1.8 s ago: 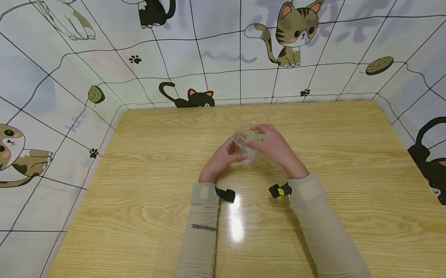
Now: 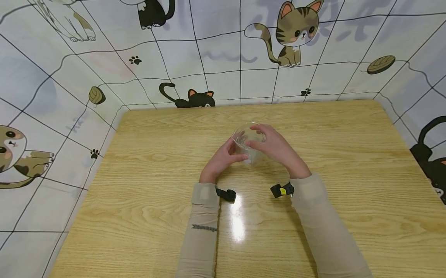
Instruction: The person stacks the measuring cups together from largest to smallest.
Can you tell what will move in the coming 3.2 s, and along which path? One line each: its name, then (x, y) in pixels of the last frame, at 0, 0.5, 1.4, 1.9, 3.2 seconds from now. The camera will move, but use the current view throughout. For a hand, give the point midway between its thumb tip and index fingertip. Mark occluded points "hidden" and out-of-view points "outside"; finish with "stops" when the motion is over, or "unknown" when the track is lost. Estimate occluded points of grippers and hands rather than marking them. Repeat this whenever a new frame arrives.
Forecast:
right hand: (251, 135) (252, 134) (255, 132) (257, 132) (260, 135)

